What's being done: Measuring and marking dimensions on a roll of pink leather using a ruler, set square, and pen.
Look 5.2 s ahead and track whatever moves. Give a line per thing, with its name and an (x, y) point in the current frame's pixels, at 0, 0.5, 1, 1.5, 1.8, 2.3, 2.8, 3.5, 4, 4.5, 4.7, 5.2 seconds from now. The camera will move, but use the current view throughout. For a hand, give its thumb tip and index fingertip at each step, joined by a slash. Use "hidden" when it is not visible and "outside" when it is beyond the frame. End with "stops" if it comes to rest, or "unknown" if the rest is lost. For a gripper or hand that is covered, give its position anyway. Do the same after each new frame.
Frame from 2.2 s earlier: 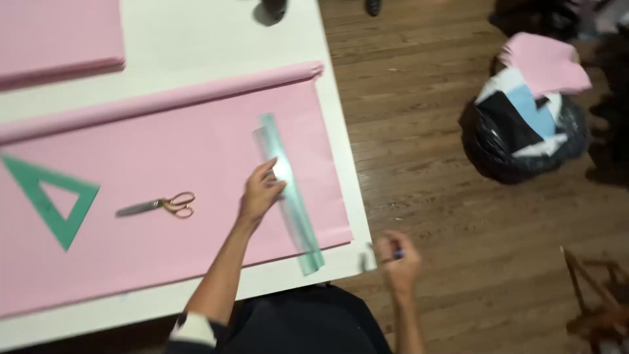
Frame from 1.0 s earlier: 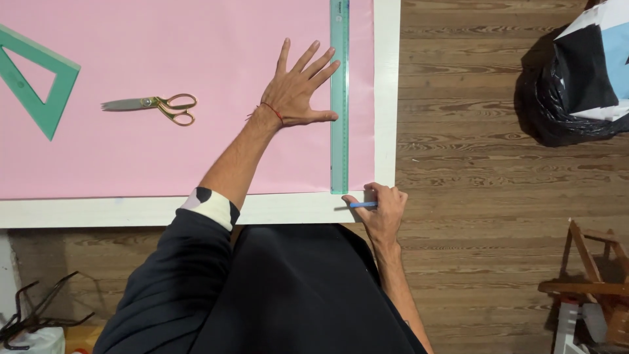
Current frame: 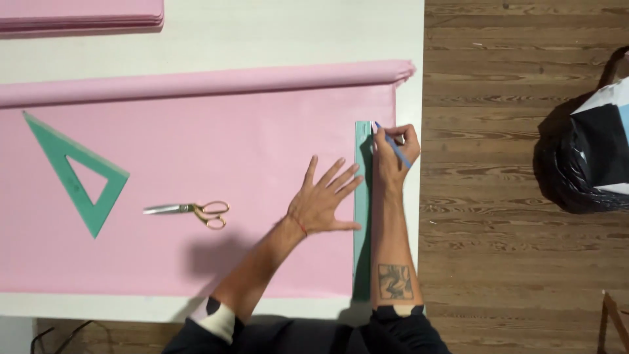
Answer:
green straight ruler: (362, 209) (367, 186) (369, 186) (361, 199) (361, 199) (361, 199) (361, 199) (325, 207) (270, 199) (255, 192) stops
gold-handled scissors: (190, 209) (190, 209) (190, 209) (190, 209) (190, 209) (187, 123) (231, 5) outside stops
blue pen: (393, 146) (387, 150) (389, 151) (405, 161) (416, 171) (444, 198) (383, 254) (337, 265) (318, 253) (379, 277) (383, 278) (396, 269)
left hand: (359, 231)/(359, 177) (360, 230)/(361, 178) (364, 230)/(363, 179) (345, 224)/(346, 187) (219, 226)/(219, 182) (183, 134)/(194, 120) (233, 5)/(240, 4) (247, 210)/(240, 194) (285, 216)/(274, 164) (279, 221)/(282, 159) (281, 220)/(283, 158) (275, 224)/(279, 160)
right hand: (379, 129)/(388, 133) (379, 130)/(386, 140) (381, 130)/(386, 142) (397, 140)/(403, 150) (405, 152)/(410, 160) (430, 177)/(434, 183) (391, 237)/(380, 215) (346, 246)/(333, 221) (324, 238)/(306, 212) (382, 253)/(388, 237) (387, 255)/(397, 238) (399, 255)/(405, 236)

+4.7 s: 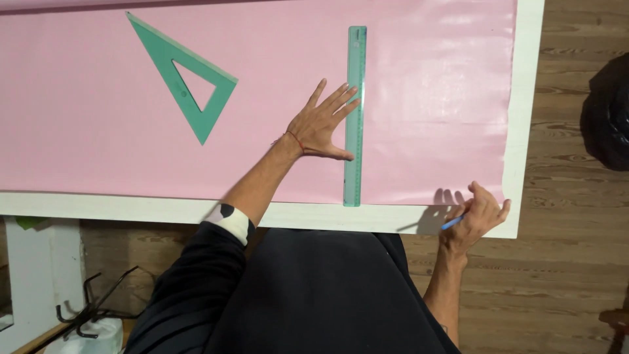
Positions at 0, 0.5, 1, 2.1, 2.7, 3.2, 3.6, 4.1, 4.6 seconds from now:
green straight ruler: (355, 116) (350, 118) (351, 121) (355, 92) (347, 102) (347, 102) (347, 102) (347, 102) (338, 112)
green triangular set square: (190, 81) (190, 81) (190, 81) (190, 81) (190, 81) (182, 78) (195, 74) (414, 116) (429, 125)
blue pen: (455, 222) (478, 209) (398, 75) (384, 65) (408, 76) (440, 135) (456, 147) (522, 204) (532, 203)
left hand: (353, 164)/(358, 101) (346, 168)/(353, 104) (344, 174)/(353, 112) (351, 171)/(357, 112) (344, 146)/(337, 100) (214, 132)/(199, 114) (220, 125)/(206, 101) (390, 173)/(398, 151) (350, 138)/(345, 92)
right hand: (463, 199)/(469, 185) (486, 193)/(487, 178) (387, 62)/(393, 60) (376, 47)/(383, 60) (400, 58)/(405, 66) (430, 117)/(436, 126) (445, 130)/(451, 140) (521, 181)/(521, 193) (526, 181)/(529, 193)

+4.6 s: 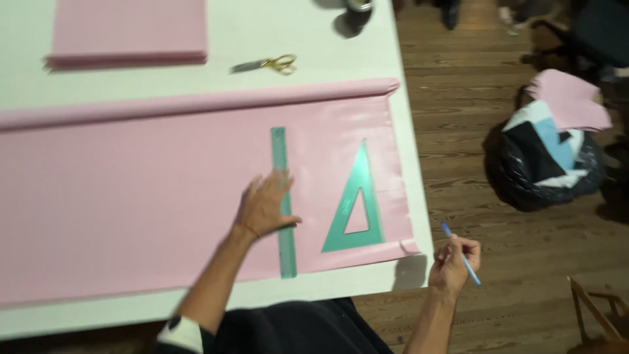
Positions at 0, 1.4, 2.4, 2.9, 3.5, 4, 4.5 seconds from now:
green straight ruler: (283, 203) (147, 205) (144, 201) (144, 195) (151, 179) (149, 182) (152, 187)
blue pen: (461, 254) (333, 251) (301, 228) (219, 150) (207, 142) (210, 145) (212, 143)
left hand: (301, 220)/(292, 183) (185, 254)/(192, 195) (182, 253)/(190, 193) stops
right hand: (451, 236)/(456, 246) (328, 233)/(333, 247) (296, 210)/(300, 220) (209, 138)/(215, 144) (199, 130)/(205, 138) (203, 131)/(209, 141) (204, 131)/(210, 139)

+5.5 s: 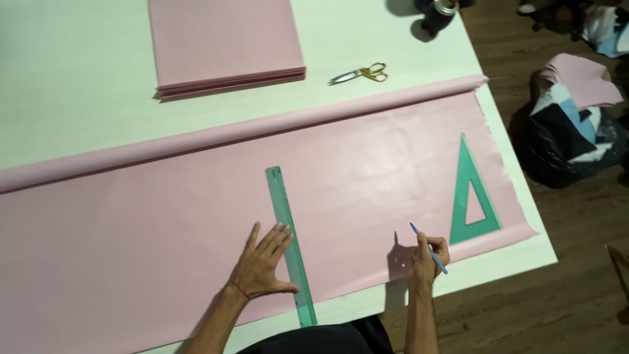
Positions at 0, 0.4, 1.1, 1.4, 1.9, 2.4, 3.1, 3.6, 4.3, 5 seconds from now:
green straight ruler: (291, 246) (330, 228) (330, 224) (331, 222) (334, 228) (333, 228) (332, 225) (333, 226) (336, 230) (336, 251)
green triangular set square: (473, 202) (473, 202) (473, 202) (473, 202) (473, 202) (473, 202) (473, 202) (473, 202) (473, 202) (496, 205)
blue pen: (429, 248) (440, 251) (456, 232) (452, 231) (416, 223) (355, 178) (342, 174) (342, 174) (350, 176) (488, 215)
left hand: (299, 296)/(290, 234) (337, 270)/(328, 213) (339, 277)/(331, 221) (341, 277)/(333, 221) (341, 276)/(334, 221) (339, 273)/(332, 219) (339, 273)/(334, 221) (339, 274)/(335, 222) (343, 277)/(336, 225) (351, 290)/(333, 244)
right hand: (422, 231)/(425, 241) (431, 231)/(436, 240) (445, 216)/(454, 228) (440, 217)/(450, 228) (405, 211)/(411, 217) (345, 169)/(352, 174) (333, 163)/(341, 169) (333, 163)/(341, 170) (342, 165)/(346, 171) (493, 205)/(492, 201)

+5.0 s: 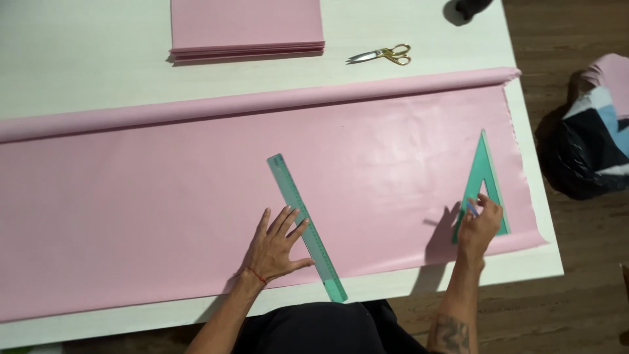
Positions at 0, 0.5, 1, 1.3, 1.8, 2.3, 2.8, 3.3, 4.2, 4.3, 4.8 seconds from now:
green straight ruler: (307, 227) (303, 230) (328, 227) (357, 234) (396, 166) (431, 148) (434, 146) (433, 144) (439, 144) (440, 143) (432, 147)
green triangular set square: (483, 200) (474, 185) (239, 187) (186, 233) (180, 246) stops
blue pen: (473, 209) (472, 187) (261, 208) (217, 252) (442, 212) (479, 174) (482, 174) (482, 170) (400, 133) (401, 132) (467, 136)
left hand: (315, 266)/(305, 220) (300, 267)/(300, 240) (325, 282)/(332, 248) (349, 279)/(358, 244) (410, 212)/(401, 178) (424, 189)/(407, 159) (424, 186)/(402, 154) stops
right hand: (480, 200)/(480, 195) (455, 190)/(479, 185) (269, 222)/(261, 187) (217, 259)/(196, 234) (432, 213)/(433, 198) (463, 175)/(476, 154) (465, 175)/(479, 152) (464, 173)/(478, 149) (395, 136)/(396, 132) (395, 135)/(396, 132) (459, 139)/(459, 135)

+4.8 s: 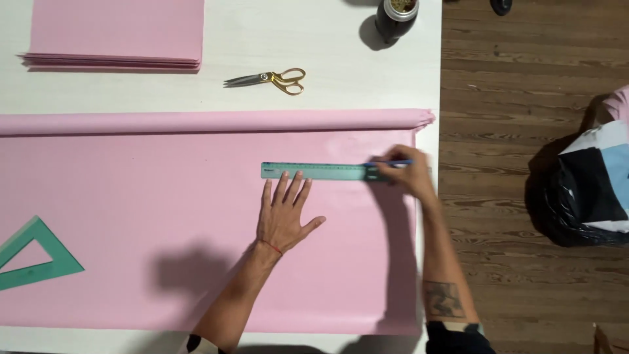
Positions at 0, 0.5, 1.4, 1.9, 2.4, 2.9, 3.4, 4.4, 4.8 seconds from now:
green straight ruler: (344, 172) (342, 179) (248, 167) (244, 161) (238, 163) (246, 164) (252, 164) (248, 166) (260, 166)
blue pen: (389, 163) (469, 212) (325, 198) (323, 198) (322, 198) (325, 200) (332, 200) (275, 172) (198, 149)
left hand: (324, 218)/(308, 178) (321, 224)/(305, 188) (222, 204)/(211, 170) (220, 208)/(205, 169) (224, 212)/(207, 173) (225, 208)/(210, 170) (222, 211)/(208, 171) (229, 214)/(216, 172) (231, 217)/(223, 185)
right hand: (380, 166)/(381, 161) (460, 195)/(454, 187) (315, 192)/(314, 174) (307, 188)/(314, 172) (305, 189)/(311, 171) (308, 190)/(313, 171) (316, 193)/(321, 177) (270, 160)/(275, 156) (194, 150)/(199, 146)

